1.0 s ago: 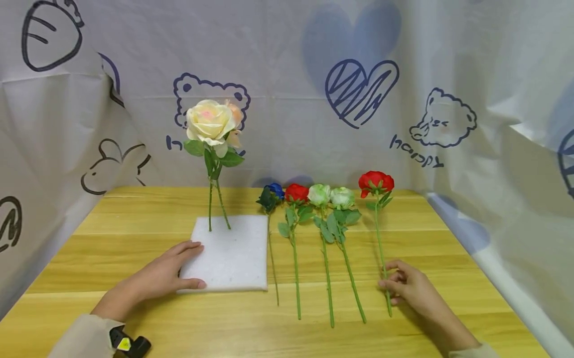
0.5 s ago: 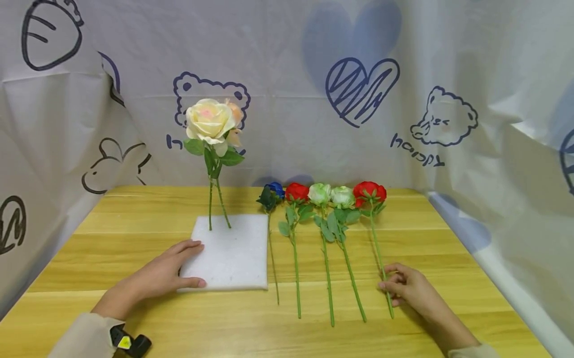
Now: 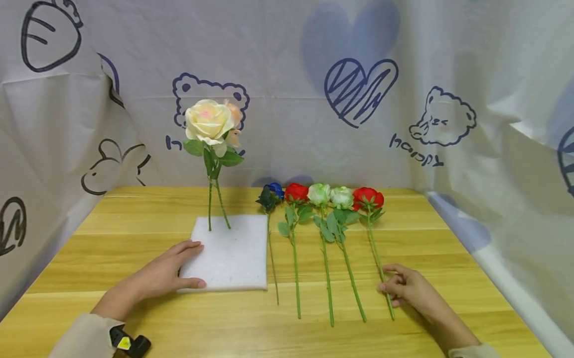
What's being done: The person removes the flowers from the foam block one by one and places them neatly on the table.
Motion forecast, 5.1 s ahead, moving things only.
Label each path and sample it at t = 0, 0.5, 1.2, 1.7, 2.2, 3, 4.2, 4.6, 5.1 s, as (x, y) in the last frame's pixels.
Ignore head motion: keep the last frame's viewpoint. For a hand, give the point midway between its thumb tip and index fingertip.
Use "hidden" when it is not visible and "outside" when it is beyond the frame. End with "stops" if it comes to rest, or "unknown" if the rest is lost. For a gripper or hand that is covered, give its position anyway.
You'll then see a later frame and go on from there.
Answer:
right hand: (372, 272) (372, 273) (374, 269) (376, 256) (359, 246) (309, 235) (259, 220) (249, 218) (238, 215)

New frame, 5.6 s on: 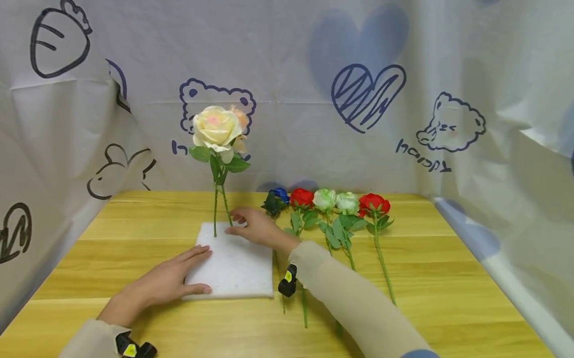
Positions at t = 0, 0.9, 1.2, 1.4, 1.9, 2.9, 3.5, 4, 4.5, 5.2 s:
cream artificial rose: (220, 172) (220, 172) (222, 173) (223, 172) (226, 168) (232, 147) (239, 149) (259, 151) (278, 154) (300, 166)
right hand: (229, 220) (230, 223) (229, 221) (230, 221) (231, 218) (234, 206) (243, 211) (253, 215) (268, 216) (294, 222)

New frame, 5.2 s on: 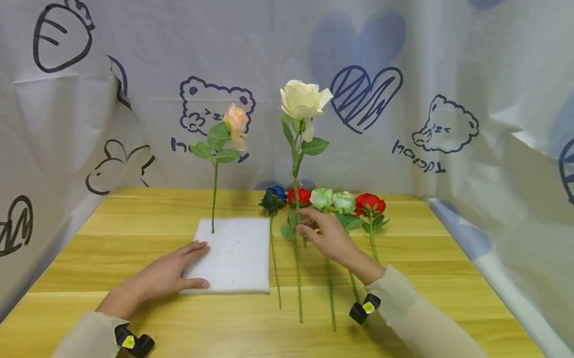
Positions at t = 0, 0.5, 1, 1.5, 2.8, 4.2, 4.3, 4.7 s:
cream artificial rose: (298, 164) (323, 173) (347, 185) (371, 196) (396, 223) (393, 245) stops
right hand: (292, 219) (315, 227) (338, 237) (359, 243) (389, 258) (392, 267) stops

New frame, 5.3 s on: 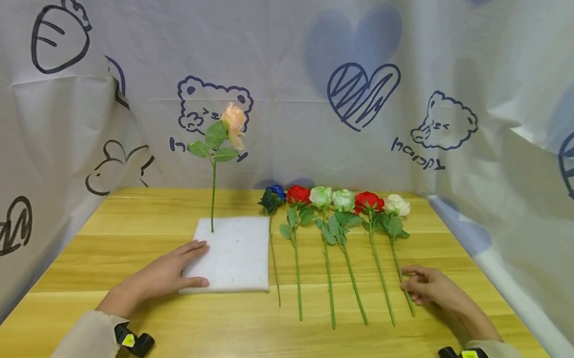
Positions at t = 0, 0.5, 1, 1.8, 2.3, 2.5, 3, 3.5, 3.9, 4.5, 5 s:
right hand: (393, 271) (397, 261) (378, 249) (323, 239) (291, 235) (283, 234) (263, 229) (248, 221) (238, 215) (219, 215) (212, 215)

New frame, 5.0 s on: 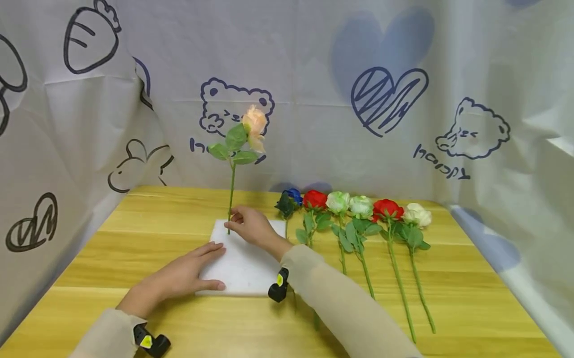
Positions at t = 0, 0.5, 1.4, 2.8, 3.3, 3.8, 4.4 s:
peach artificial rose: (233, 167) (229, 166) (230, 165) (239, 147) (256, 144) (262, 148) (276, 156)
right hand: (229, 216) (226, 218) (227, 216) (233, 203) (248, 202) (258, 205) (271, 214)

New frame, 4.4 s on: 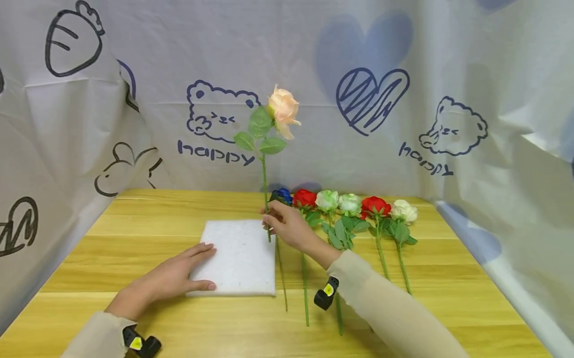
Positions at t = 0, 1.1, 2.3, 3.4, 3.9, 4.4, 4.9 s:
peach artificial rose: (264, 157) (309, 171) (362, 189) (409, 215) (428, 229) (432, 243) (433, 252)
right hand: (261, 215) (301, 226) (350, 240) (401, 254) (420, 264) (426, 274) (429, 281)

